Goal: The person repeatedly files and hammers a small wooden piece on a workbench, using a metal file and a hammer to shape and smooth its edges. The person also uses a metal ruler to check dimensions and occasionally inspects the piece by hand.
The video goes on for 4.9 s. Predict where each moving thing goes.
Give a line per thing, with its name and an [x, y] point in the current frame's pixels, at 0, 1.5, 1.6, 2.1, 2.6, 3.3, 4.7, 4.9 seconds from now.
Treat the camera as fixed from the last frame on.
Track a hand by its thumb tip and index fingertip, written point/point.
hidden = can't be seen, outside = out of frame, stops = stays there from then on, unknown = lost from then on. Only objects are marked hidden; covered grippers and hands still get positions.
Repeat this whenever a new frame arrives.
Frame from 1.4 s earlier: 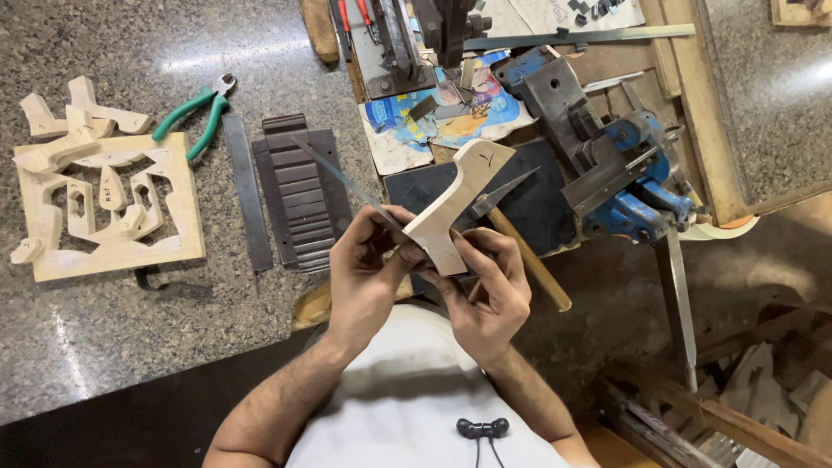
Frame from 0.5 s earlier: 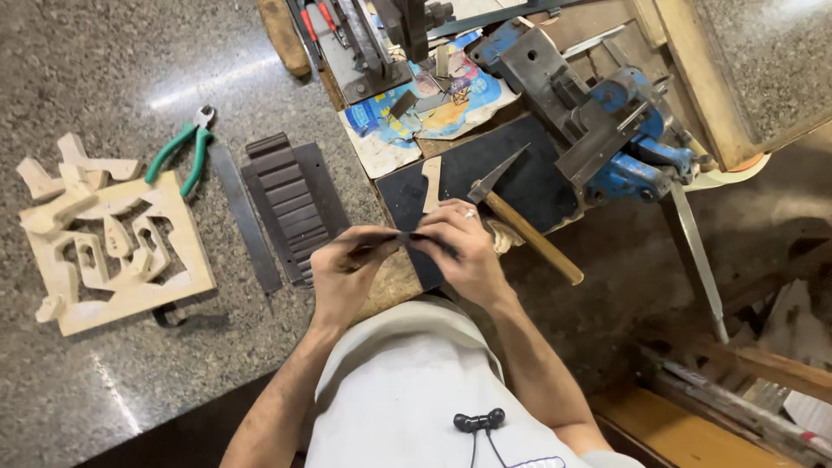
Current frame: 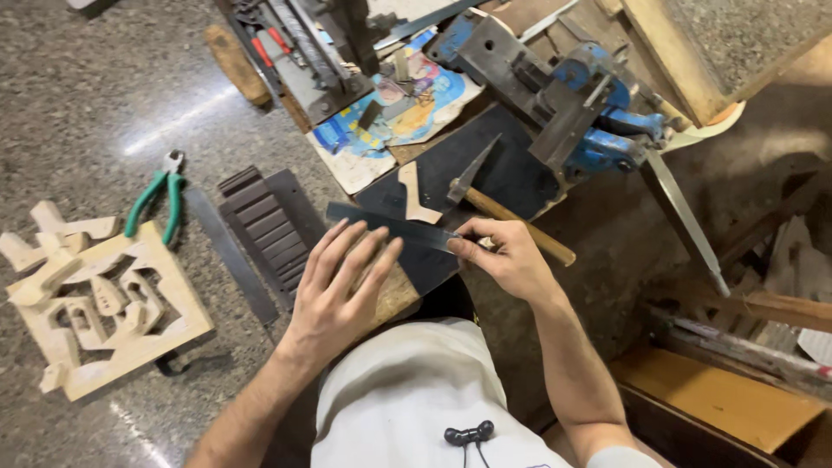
bent thin steel strip: [394, 227] [536, 26] [533, 29] [523, 58] [515, 63] [520, 52] [509, 72] [516, 65]
long steel bender lever: [686, 221] [668, 241] [657, 239] [642, 242] [637, 242] [638, 240] [640, 233] [638, 231]
left hand: [376, 268]/[393, 244] [513, 59]/[512, 49] [514, 62]/[508, 55] [519, 74]/[508, 68] [517, 85]/[502, 71] [511, 85]/[499, 74] [494, 95]/[496, 72] [491, 98]/[492, 77]
right hand: [452, 244]/[454, 246] [761, 284]/[774, 281] [745, 286]/[754, 283] [697, 280]/[709, 281] [688, 283]/[700, 282] [691, 285]/[705, 285] [698, 288]/[710, 286] [694, 280]/[705, 277]

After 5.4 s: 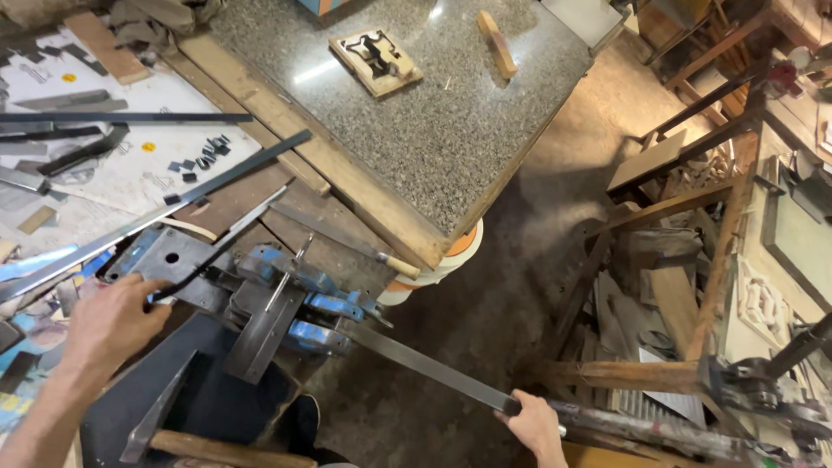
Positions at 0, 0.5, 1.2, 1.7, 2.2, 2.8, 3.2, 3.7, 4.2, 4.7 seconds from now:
bent thin steel strip: [200, 266] [210, 333] outside outside outside outside outside outside outside outside
long steel bender lever: [434, 369] [431, 383] [412, 448] stops
left hand: [163, 310]/[163, 289] [161, 405]/[174, 371] outside outside outside outside outside outside outside outside
right hand: [496, 413]/[511, 406] [458, 406]/[475, 373] outside outside outside outside outside outside outside outside

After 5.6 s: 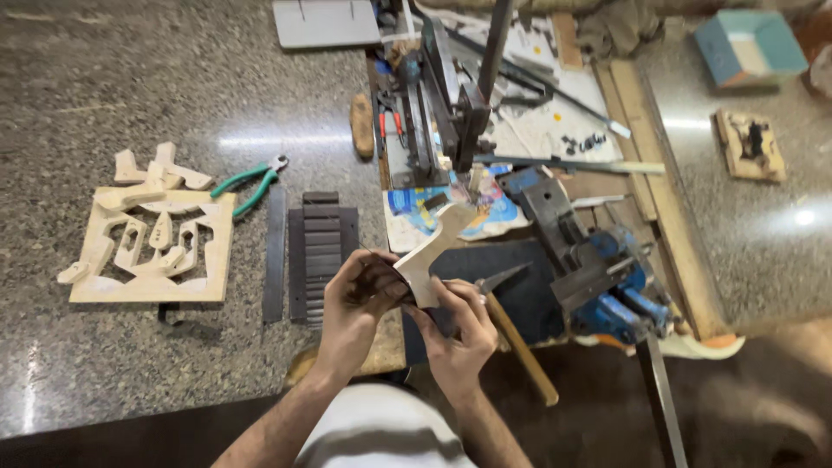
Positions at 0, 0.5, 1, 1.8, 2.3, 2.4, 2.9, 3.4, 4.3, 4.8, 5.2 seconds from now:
small angular wooden piece: [430, 252] [443, 270] [428, 264] stops
bent thin steel strip: [378, 269] [363, 286] [389, 305] [363, 333] [384, 324] [380, 320] [402, 322] [462, 345] [423, 369] [422, 378] [396, 369]
flat dark metal file: [274, 254] [274, 254] [274, 254] [274, 254] [274, 254] [274, 254] [259, 224] [227, 179] [210, 187] [201, 207] [200, 205]
left hand: [397, 287]/[393, 268] [367, 303]/[367, 283] [368, 341]/[380, 325] [330, 370]/[337, 356] [282, 250]/[280, 237] [277, 246]/[268, 225] [271, 223]/[239, 200] [275, 203]/[266, 196] [231, 209]/[229, 196] [224, 218]/[222, 222] [218, 217]/[226, 216]
right hand: [415, 312]/[436, 285] [439, 288]/[448, 275] [384, 305]/[381, 292] [350, 348]/[355, 335] [373, 336]/[377, 324] [370, 336]/[374, 321] [387, 340]/[389, 328] [441, 362]/[444, 354] [425, 376]/[415, 372] [407, 380]/[429, 365] [376, 372]/[393, 357]

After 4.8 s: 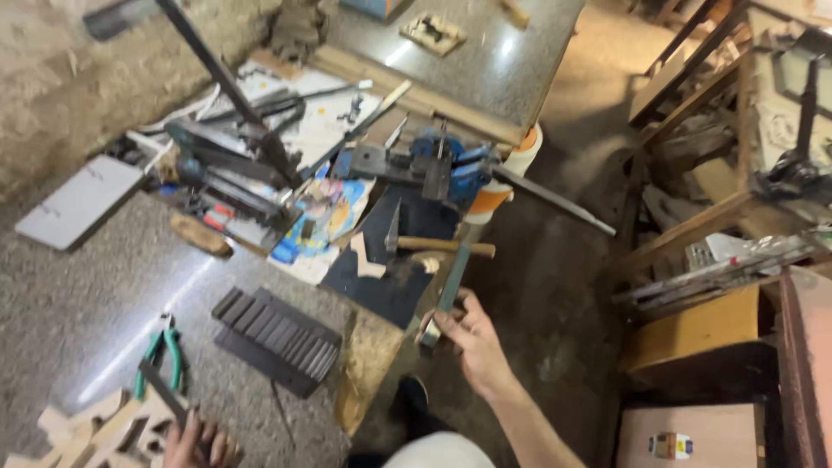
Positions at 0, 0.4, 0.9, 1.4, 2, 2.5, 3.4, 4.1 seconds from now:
bent thin steel strip: [446, 296] [429, 312] [428, 315] [394, 329] [383, 339] [392, 333] [375, 289] [358, 288]
flat dark metal file: [173, 404] [169, 407] [164, 404] [180, 413] [194, 406] [188, 440] [211, 406] [244, 376]
left hand: [194, 406]/[195, 411] [188, 413]/[193, 406] [183, 410]/[183, 413] [209, 421]/[207, 418] [215, 417]/[210, 413] [198, 440]/[202, 438] [212, 409]/[216, 403] [233, 365]/[239, 364]
right hand: [441, 305]/[441, 288] [421, 325]/[419, 312] [423, 343]/[422, 319] [391, 366]/[386, 345] [382, 361]/[377, 346] [393, 351]/[388, 339] [380, 308]/[375, 290] [367, 308]/[360, 285]

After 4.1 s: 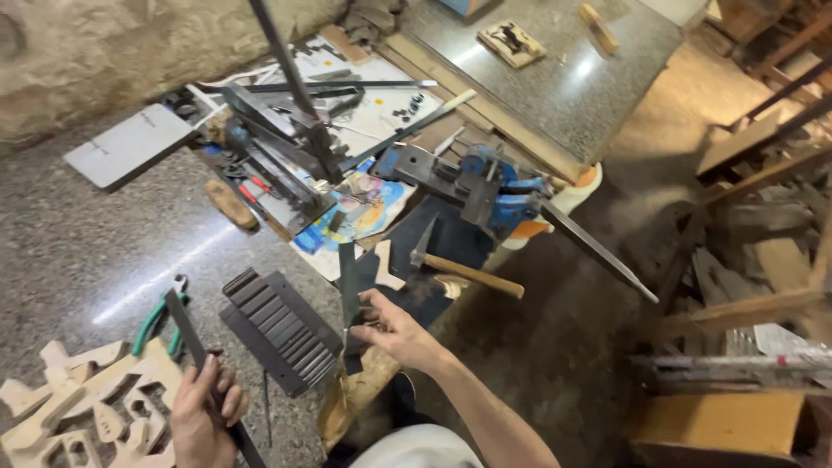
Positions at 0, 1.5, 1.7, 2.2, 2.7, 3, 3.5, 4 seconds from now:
bent thin steel strip: [350, 306] [299, 325] [299, 325] [299, 325] [299, 325] [299, 325] [299, 325] [292, 339]
flat dark metal file: [211, 377] [304, 369] [308, 368] [308, 366] [310, 368] [305, 371] [223, 362] [220, 354]
wooden-handled hammer: [465, 273] [465, 273] [449, 263] [452, 273] [384, 367] [381, 386] [455, 314] [443, 295]
left hand: [206, 358]/[213, 358] [290, 402]/[294, 381] [289, 405]/[294, 379] [286, 404]/[290, 379] [290, 402]/[295, 378] [294, 400]/[296, 379] [239, 395]/[234, 394] [236, 363]/[214, 361]
right hand: [353, 330]/[352, 303] [332, 315]/[330, 301] [436, 279]/[444, 252] [458, 281]/[459, 288] [401, 393]/[385, 356] [399, 399]/[387, 358] [455, 312]/[449, 298] [338, 379]/[319, 363]

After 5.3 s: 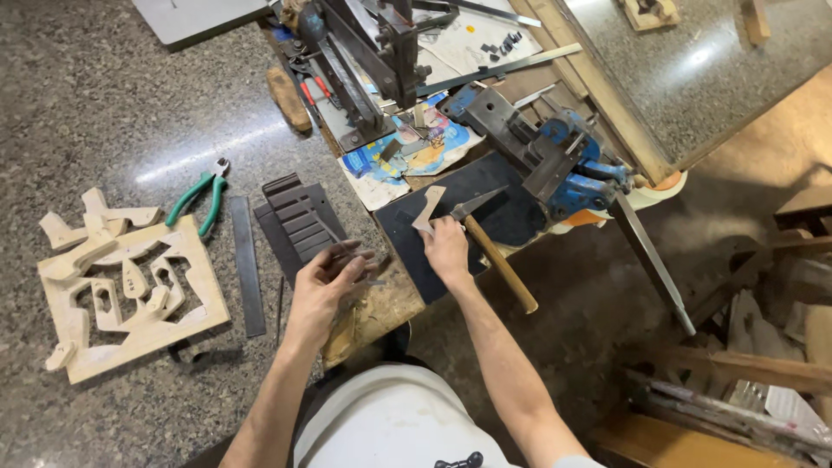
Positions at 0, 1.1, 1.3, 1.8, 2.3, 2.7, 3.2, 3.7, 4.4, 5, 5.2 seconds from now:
small angular wooden piece: [428, 211] [439, 234] [444, 235] [464, 232] [466, 239] [467, 240] [455, 244] [451, 225] [413, 234] [428, 223] [428, 223]
bent thin steel strip: [348, 250] [384, 255] [391, 256] [375, 231] [379, 245] [383, 248] [385, 263] [371, 246] [362, 257] [381, 273] [394, 272]
left hand: [357, 261]/[357, 243] [412, 265]/[405, 240] [420, 270]/[408, 244] [444, 281]/[433, 254] [447, 287]/[434, 259] [438, 287]/[440, 257] [428, 293]/[427, 267] [429, 269]/[426, 252] [402, 253]/[397, 250] [422, 265]/[414, 259] [431, 260]/[434, 262]
right hand: [421, 228]/[430, 222] [430, 285]/[433, 269] [427, 288]/[448, 263] [446, 292]/[468, 264] [453, 299]/[472, 271] [451, 297]/[475, 272] [446, 303]/[469, 279] [447, 284]/[466, 258] [420, 255]/[419, 244] [440, 269]/[437, 261] [448, 267]/[443, 255]

